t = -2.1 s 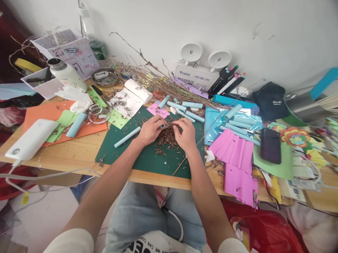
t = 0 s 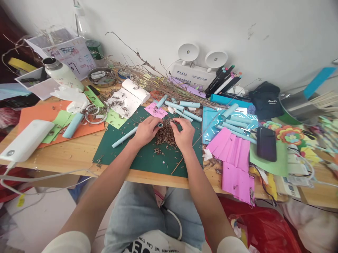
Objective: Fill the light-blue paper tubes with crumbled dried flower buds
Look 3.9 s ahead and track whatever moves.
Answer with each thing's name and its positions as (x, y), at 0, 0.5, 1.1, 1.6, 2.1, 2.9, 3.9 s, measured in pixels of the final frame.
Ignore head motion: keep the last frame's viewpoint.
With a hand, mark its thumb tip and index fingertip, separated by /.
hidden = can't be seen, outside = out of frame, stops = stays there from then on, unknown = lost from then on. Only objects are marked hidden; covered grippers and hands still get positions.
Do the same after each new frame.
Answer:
short light-blue paper tube: (160, 125) (153, 119) (150, 114) hidden hidden hidden hidden
left hand: (159, 126)/(161, 124) (157, 117)/(152, 109) (155, 117)/(151, 108) (167, 126)/(169, 122) (165, 124)/(168, 124) (164, 123)/(168, 123) (167, 126)/(168, 127)
right hand: (172, 122)/(172, 120) (172, 122)/(172, 121) (172, 123)/(172, 122) (170, 126)/(168, 125) (175, 123)/(175, 123) (174, 126)/(170, 124) (171, 126)/(169, 127)

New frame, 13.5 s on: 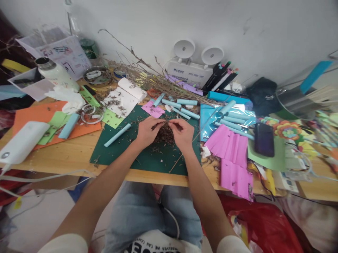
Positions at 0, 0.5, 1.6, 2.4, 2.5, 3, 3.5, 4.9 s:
pinch of dried flower buds: (167, 122) (166, 123) (168, 124) (176, 120) (168, 121) (167, 124) (167, 123) (174, 120)

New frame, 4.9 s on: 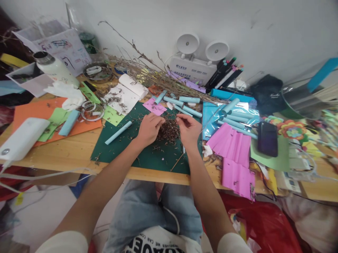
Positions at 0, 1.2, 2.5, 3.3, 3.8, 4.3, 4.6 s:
short light-blue paper tube: hidden hidden (154, 120) (146, 110) (148, 110) (159, 121) (158, 119)
pinch of dried flower buds: (175, 117) (167, 120) (165, 122) (171, 119) (170, 118) (169, 120) (173, 118)
left hand: (164, 121)/(164, 124) (166, 122)/(166, 123) (154, 124)/(151, 123) (150, 115)/(149, 114) (152, 114)/(151, 112) (157, 123)/(160, 120) (156, 122)/(159, 118)
right hand: (176, 118)/(176, 116) (168, 123)/(168, 118) (166, 123)/(164, 121) (173, 120)/(170, 118) (173, 121)/(170, 115) (173, 121)/(169, 121) (177, 118)/(173, 118)

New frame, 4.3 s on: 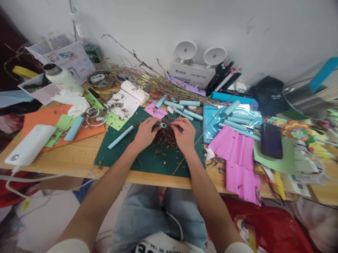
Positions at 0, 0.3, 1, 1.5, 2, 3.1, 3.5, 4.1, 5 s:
right hand: (174, 125)/(170, 125) (178, 122)/(174, 122) (170, 125)/(165, 125) (166, 126)/(166, 125) (171, 125)/(168, 123) (173, 125)/(172, 122) (174, 124)/(172, 121) (172, 125)/(168, 123) (184, 147)/(185, 152)

